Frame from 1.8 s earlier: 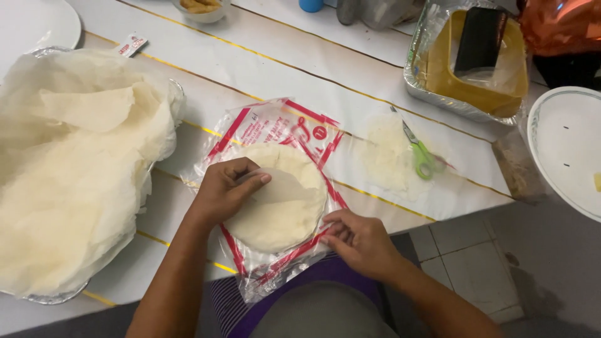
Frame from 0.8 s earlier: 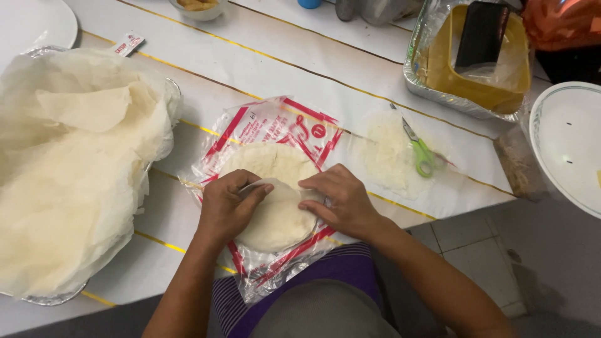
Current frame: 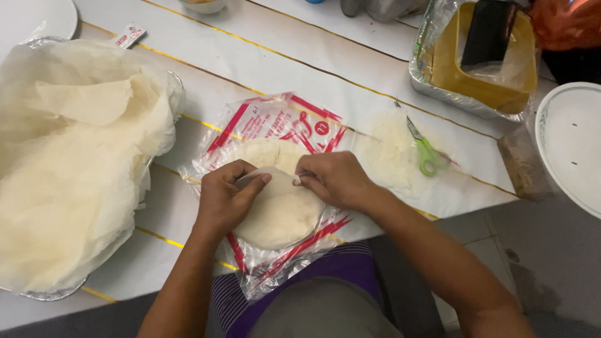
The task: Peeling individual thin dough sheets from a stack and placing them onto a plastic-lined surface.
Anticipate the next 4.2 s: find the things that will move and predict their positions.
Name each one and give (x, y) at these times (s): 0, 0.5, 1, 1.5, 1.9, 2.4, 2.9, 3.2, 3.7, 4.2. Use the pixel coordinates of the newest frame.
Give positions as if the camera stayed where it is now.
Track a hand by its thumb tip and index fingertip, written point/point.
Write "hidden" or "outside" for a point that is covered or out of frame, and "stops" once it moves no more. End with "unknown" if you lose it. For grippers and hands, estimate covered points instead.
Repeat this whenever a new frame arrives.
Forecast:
left hand: (265, 176)/(260, 178) (265, 175)/(258, 179) (273, 191)/(268, 183) (268, 183)/(263, 185) (268, 182)/(263, 182) (265, 172)/(261, 172) (262, 169)/(258, 173) (261, 167)/(255, 171) (259, 166)/(253, 172) (261, 173)/(256, 179)
right hand: (301, 179)/(301, 175) (313, 166)/(309, 150) (322, 199)/(317, 167) (309, 189)/(313, 179) (306, 185)/(306, 177) (298, 184)/(297, 180) (296, 179)/(299, 176) (298, 175)/(300, 170) (311, 194)/(316, 168) (309, 184)/(308, 169)

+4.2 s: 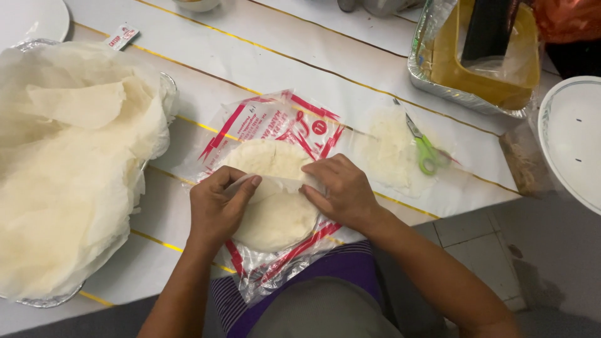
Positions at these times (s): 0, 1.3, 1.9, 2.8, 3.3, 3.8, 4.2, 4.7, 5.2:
thin translucent dough sheet: (276, 189) (267, 186) stops
left hand: (256, 176)/(251, 181) (251, 176)/(244, 182) (250, 172)/(244, 183) (249, 172)/(243, 182) stops
right hand: (305, 185)/(304, 170) (312, 167)/(310, 162) (312, 171)/(308, 168) (303, 175)/(299, 165) (299, 176)/(291, 168) (295, 182)/(295, 178) (302, 179)/(298, 168) (301, 177)/(298, 174) (316, 165)/(307, 161)

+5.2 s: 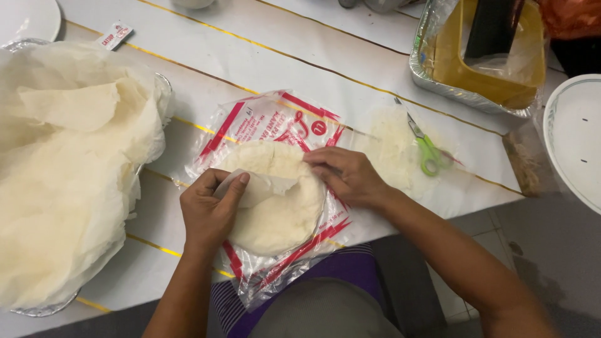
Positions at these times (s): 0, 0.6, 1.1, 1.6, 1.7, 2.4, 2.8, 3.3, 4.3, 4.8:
right hand: (315, 167)/(306, 164) (304, 176)/(300, 175) (300, 167)/(302, 169) (308, 182)/(302, 159) (306, 178)/(303, 161) (314, 180)/(311, 165) (307, 170)/(301, 166) (293, 175)/(299, 174) (299, 186)/(293, 167) (288, 175)/(293, 172)

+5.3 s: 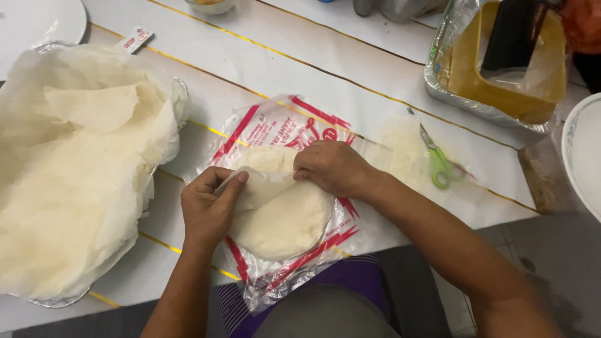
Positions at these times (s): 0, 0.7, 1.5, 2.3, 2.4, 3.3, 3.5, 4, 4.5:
thin translucent dough sheet: (266, 186) (266, 183) (267, 183) (261, 184) (261, 184) (289, 207) (302, 216) (290, 204) (278, 189)
left hand: (241, 173)/(240, 180) (241, 169)/(239, 176) (238, 170)/(237, 178) (238, 170)/(236, 177) (237, 169)/(236, 177) (265, 214)/(267, 196) (275, 232)/(286, 216) (264, 211)/(270, 203) (254, 189)/(259, 179)
right hand: (295, 173)/(298, 170) (313, 188)/(322, 171) (317, 160)/(317, 167) (298, 173)/(294, 169) (298, 172)/(295, 168) (315, 197)/(319, 194) (317, 201)/(320, 194) (307, 195)/(312, 192) (309, 187)/(306, 179)

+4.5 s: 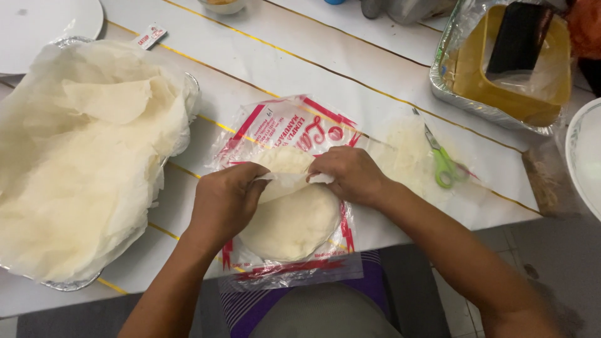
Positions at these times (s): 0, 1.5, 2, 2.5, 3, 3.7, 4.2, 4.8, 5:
thin translucent dough sheet: (285, 183) (268, 179) (267, 179) (269, 187) (262, 182) (258, 178) (261, 182) (256, 179) (254, 177)
round stack of dough sheets: (286, 204) (281, 203) (280, 204) (280, 204) (275, 205) stops
left hand: (261, 182)/(266, 172) (242, 171)/(249, 169) (237, 168)/(242, 173) (250, 187)/(255, 178) (241, 180)/(246, 169) (231, 178)/(236, 172) (231, 182)/(236, 173) (227, 168)/(233, 171) (223, 167)/(229, 170)
right hand: (315, 182)/(312, 174) (299, 170)/(292, 165) (297, 169)/(292, 161) (287, 183)/(289, 178) (288, 171)/(289, 168) (280, 168)/(273, 156) (297, 174)/(280, 165) (297, 166)/(288, 161) (298, 160)/(285, 159)

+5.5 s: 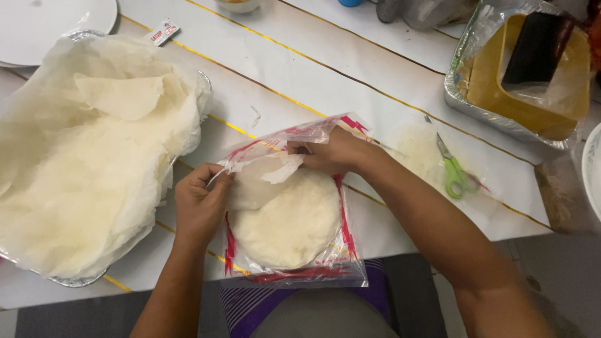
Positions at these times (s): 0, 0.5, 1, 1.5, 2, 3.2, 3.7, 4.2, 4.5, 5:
thin translucent dough sheet: (259, 178) (275, 180) (278, 179) (269, 179) (270, 182) (290, 190) (282, 185) (277, 187) (278, 188) (287, 194)
round stack of dough sheets: (285, 211) (285, 211) (285, 211) (285, 211) (284, 217) (287, 229) stops
clear plastic bag with red print: (289, 204) (288, 207) (288, 207) (288, 206) (288, 210) (286, 221) stops
left hand: (230, 171)/(233, 176) (263, 180)/(260, 155) (257, 166)/(260, 164) (251, 163)/(244, 164) (251, 163)/(249, 166) (273, 172)/(272, 171) (267, 162)/(265, 163) (262, 162)/(260, 167) (265, 163)/(263, 167) (270, 178)/(266, 180)
right hand: (300, 162)/(294, 163) (300, 166)/(291, 161) (296, 173)/(290, 158) (292, 169)/(287, 159) (301, 171)/(293, 158) (313, 187)/(332, 195) (314, 173)/(322, 177) (299, 190)/(298, 179) (303, 197)/(330, 193) (306, 193)/(324, 196)

